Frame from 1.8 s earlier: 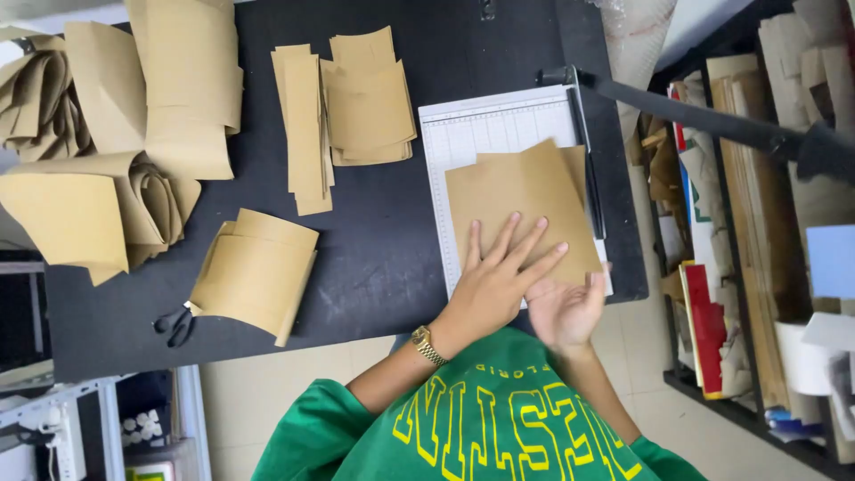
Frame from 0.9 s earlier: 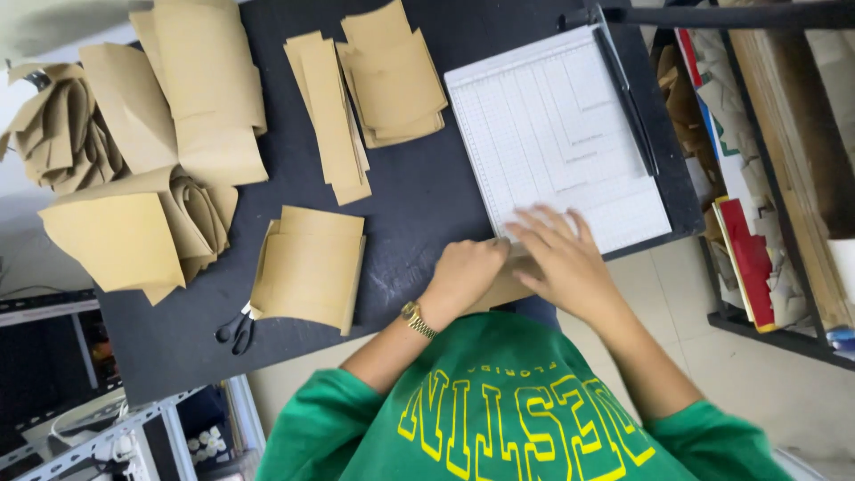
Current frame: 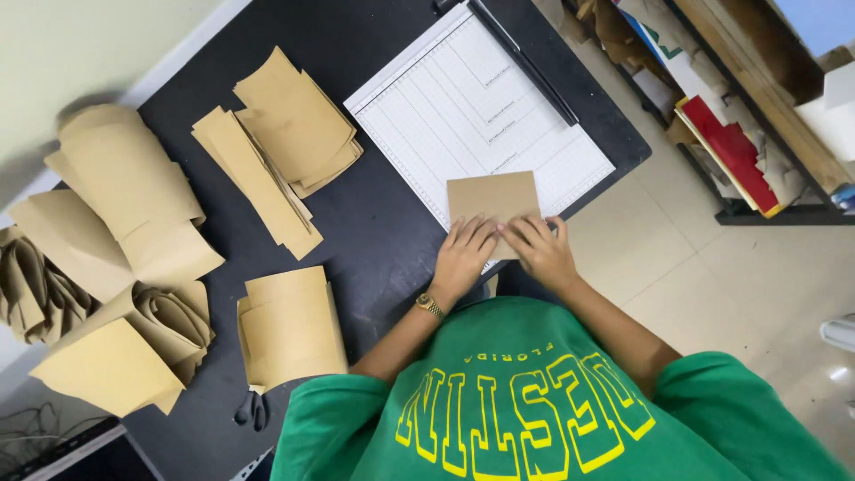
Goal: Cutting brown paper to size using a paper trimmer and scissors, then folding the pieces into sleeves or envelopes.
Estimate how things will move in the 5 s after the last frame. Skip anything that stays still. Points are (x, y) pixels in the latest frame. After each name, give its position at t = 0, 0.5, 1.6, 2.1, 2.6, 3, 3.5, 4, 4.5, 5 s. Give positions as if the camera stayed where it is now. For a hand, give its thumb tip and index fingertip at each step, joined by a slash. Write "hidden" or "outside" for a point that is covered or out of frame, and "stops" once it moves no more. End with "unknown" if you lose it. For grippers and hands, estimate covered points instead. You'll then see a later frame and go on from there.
small bunch of brown paper pieces: (494, 208) (462, 171) (511, 227) (527, 261) (563, 255) (560, 231) (536, 238) (526, 267) (613, 326) (560, 312)
left hand: (493, 241)/(498, 233) (511, 202)/(509, 182) (466, 206)/(482, 213) (517, 230)/(522, 218) (550, 220)/(554, 216) (539, 212)/(542, 199) (498, 213)/(511, 222) (490, 236)/(498, 236) (604, 290)/(611, 297) (522, 262)/(536, 269)
right hand: (512, 242)/(499, 227) (526, 168)/(512, 157) (575, 185)/(565, 190) (559, 222)/(556, 220) (621, 231)/(595, 223) (626, 205)/(606, 196) (544, 241)/(569, 185) (526, 283)/(545, 256) (675, 275)/(626, 286) (581, 327)/(585, 303)

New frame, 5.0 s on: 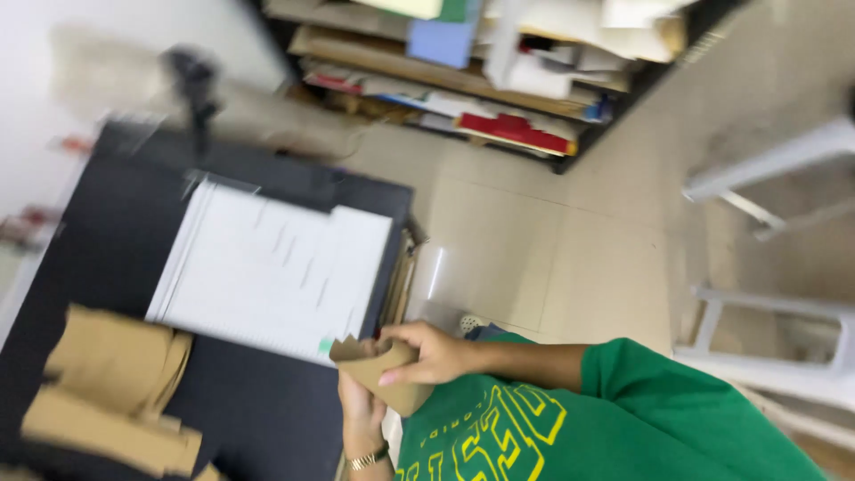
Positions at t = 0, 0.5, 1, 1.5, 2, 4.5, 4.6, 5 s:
small bunch of brown paper pieces: (385, 374) (245, 408) (128, 382) (131, 370) (137, 366) (93, 376) stops
left hand: (344, 352)/(362, 348) (219, 433)/(210, 424) (106, 419)/(97, 420) (111, 395)/(76, 411) (119, 398)/(80, 384) outside outside outside
right hand: (384, 382)/(379, 360) (260, 385)/(253, 364) (137, 348)/(124, 335) (128, 346)/(107, 319) (148, 352)/(111, 337) (337, 285)/(353, 282) (207, 447)/(230, 441) (169, 453)/(133, 416)

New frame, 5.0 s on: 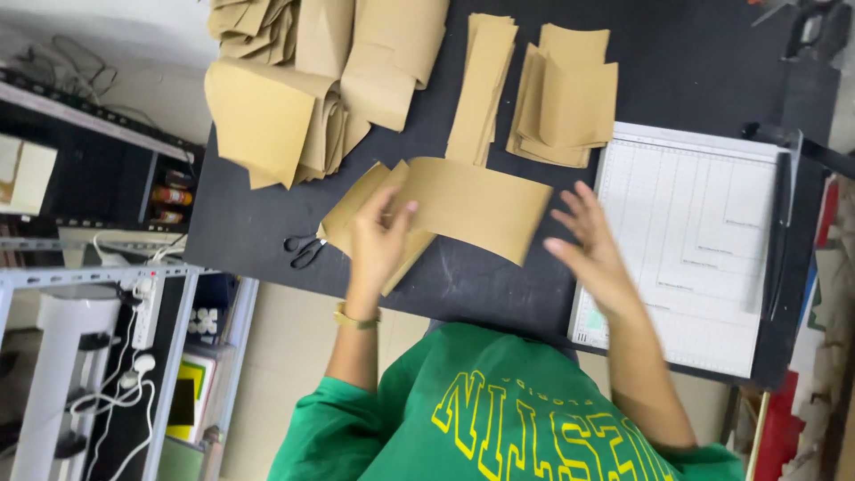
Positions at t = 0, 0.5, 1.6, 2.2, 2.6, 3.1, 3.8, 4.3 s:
long tapered brown paper piece: (474, 207) (561, 224) (574, 290) (592, 278) (613, 337) (684, 369) (718, 440) (639, 312)
left hand: (408, 205)/(400, 188) (467, 193)/(488, 194) (518, 262)/(560, 273) (553, 285)/(536, 266) (583, 280)/(568, 300) (619, 290)/(662, 299) (679, 418)/(689, 427) (612, 310)/(634, 292)
right hand: (556, 239)/(581, 187) (598, 254)/(602, 233) (570, 303)/(556, 279) (611, 283)/(615, 265) (663, 313)/(639, 342) (807, 302)/(764, 322) (664, 341)/(683, 377) (652, 278)/(637, 281)

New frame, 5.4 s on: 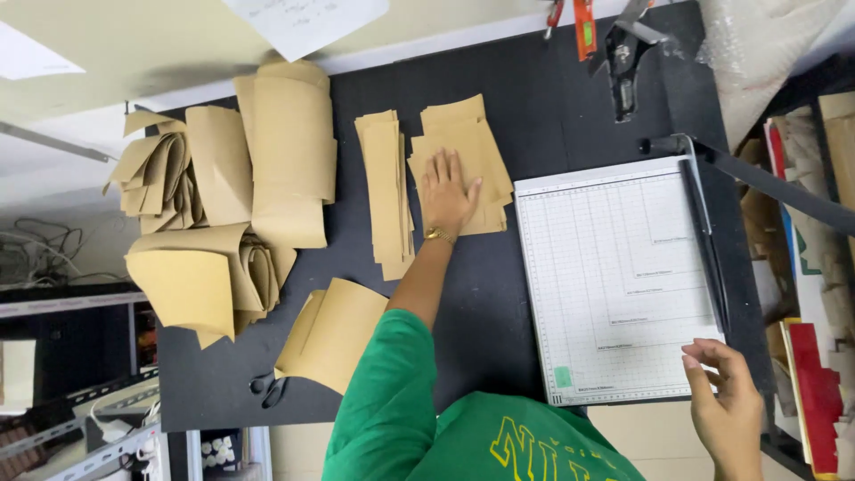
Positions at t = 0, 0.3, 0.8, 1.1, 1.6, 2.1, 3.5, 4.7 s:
long tapered brown paper piece: (470, 158) (467, 156) (475, 157) (464, 161) (480, 176) (485, 187) (475, 218) (475, 218)
wide curved brown paper sheet: (345, 331) (345, 331) (345, 331) (345, 331) (345, 331) (345, 331) (355, 326) (459, 171)
left hand: (479, 179)/(454, 152) (501, 166)/(475, 143) (480, 161)/(464, 139) (490, 199)/(469, 166) (437, 198)/(447, 207) (477, 189)/(481, 157) (319, 357)/(315, 351) (412, 228)/(378, 193)
right hand: (692, 361)/(698, 345) (675, 354)/(675, 341) (680, 359)/(675, 348) (681, 362)/(676, 349) (691, 378)/(685, 368) (679, 383)/(673, 373) (567, 353)/(559, 337) (642, 368)/(637, 359)

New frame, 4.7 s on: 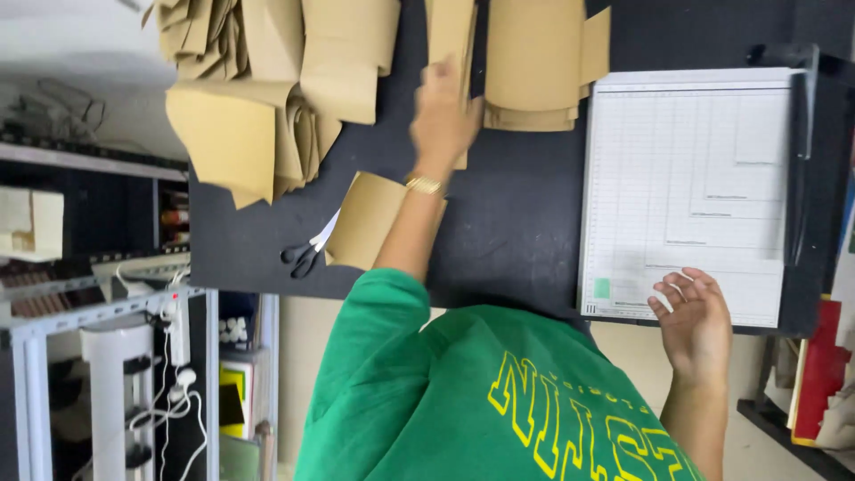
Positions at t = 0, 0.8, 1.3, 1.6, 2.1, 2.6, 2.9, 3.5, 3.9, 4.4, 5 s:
bunch of large brown paper sheets: (371, 222) (578, 229) (738, 305) (736, 320) (786, 181) (768, 141) (779, 138) (800, 135) (792, 139) (798, 145) (826, 137)
paper trimmer blade arm with black handle: outside outside outside outside outside outside outside outside outside outside (763, 253)
left hand: (474, 105)/(445, 57) (518, 219)/(515, 177) (692, 269)/(720, 253) (698, 308)/(716, 281) (744, 182)/(739, 145) (743, 139)/(736, 103) (746, 140)/(748, 105) (759, 142)/(766, 110) (760, 146)/(771, 113) (763, 148)/(773, 113) (783, 141)/(776, 103)
right hand: (693, 281)/(688, 273) (624, 228)/(643, 217) (789, 297)/(777, 306) (790, 313)/(780, 325) (838, 163)/(830, 176) (830, 121)/(821, 129) (854, 117)/(843, 122) outside outside outside (787, 390)/(796, 389)

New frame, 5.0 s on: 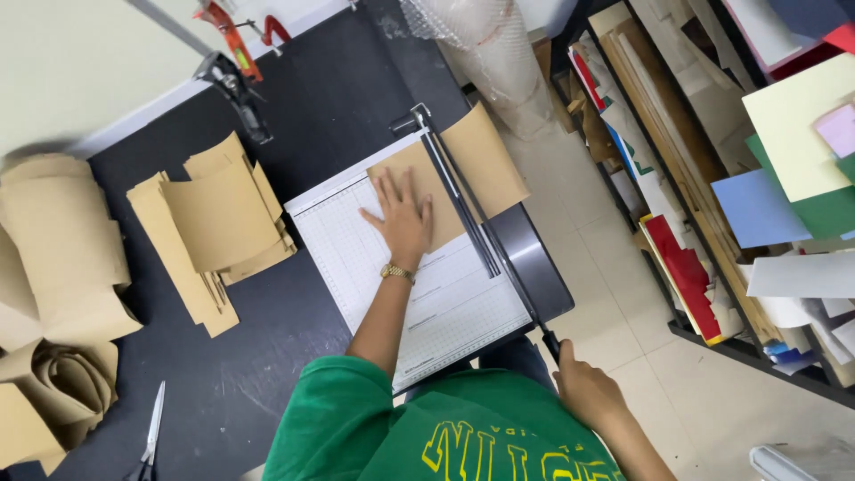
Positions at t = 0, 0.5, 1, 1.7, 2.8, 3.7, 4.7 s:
bunch of large brown paper sheets: (430, 190) (436, 209) (436, 209) (436, 231) (329, 365) (279, 391) (284, 377)
brown paper offcut bunch: hidden (483, 183) (378, 150) (413, 219) (325, 389) (318, 382) (333, 355)
paper trimmer blade arm with black handle: (501, 261) (489, 259) (495, 258) (527, 265) (524, 238) stops
left hand: (427, 194)/(409, 168) (481, 139)/(485, 143) (381, 174)/(382, 171) (397, 232)/(387, 252) (336, 400)/(351, 361) (309, 402)/(338, 385) (302, 371)/(282, 341)
right hand: (554, 377)/(564, 369) (543, 373)/(551, 355) (552, 378)/(562, 372) (580, 315)/(604, 301) (397, 397)/(393, 392) (391, 422)/(374, 403) (358, 372)/(362, 327)

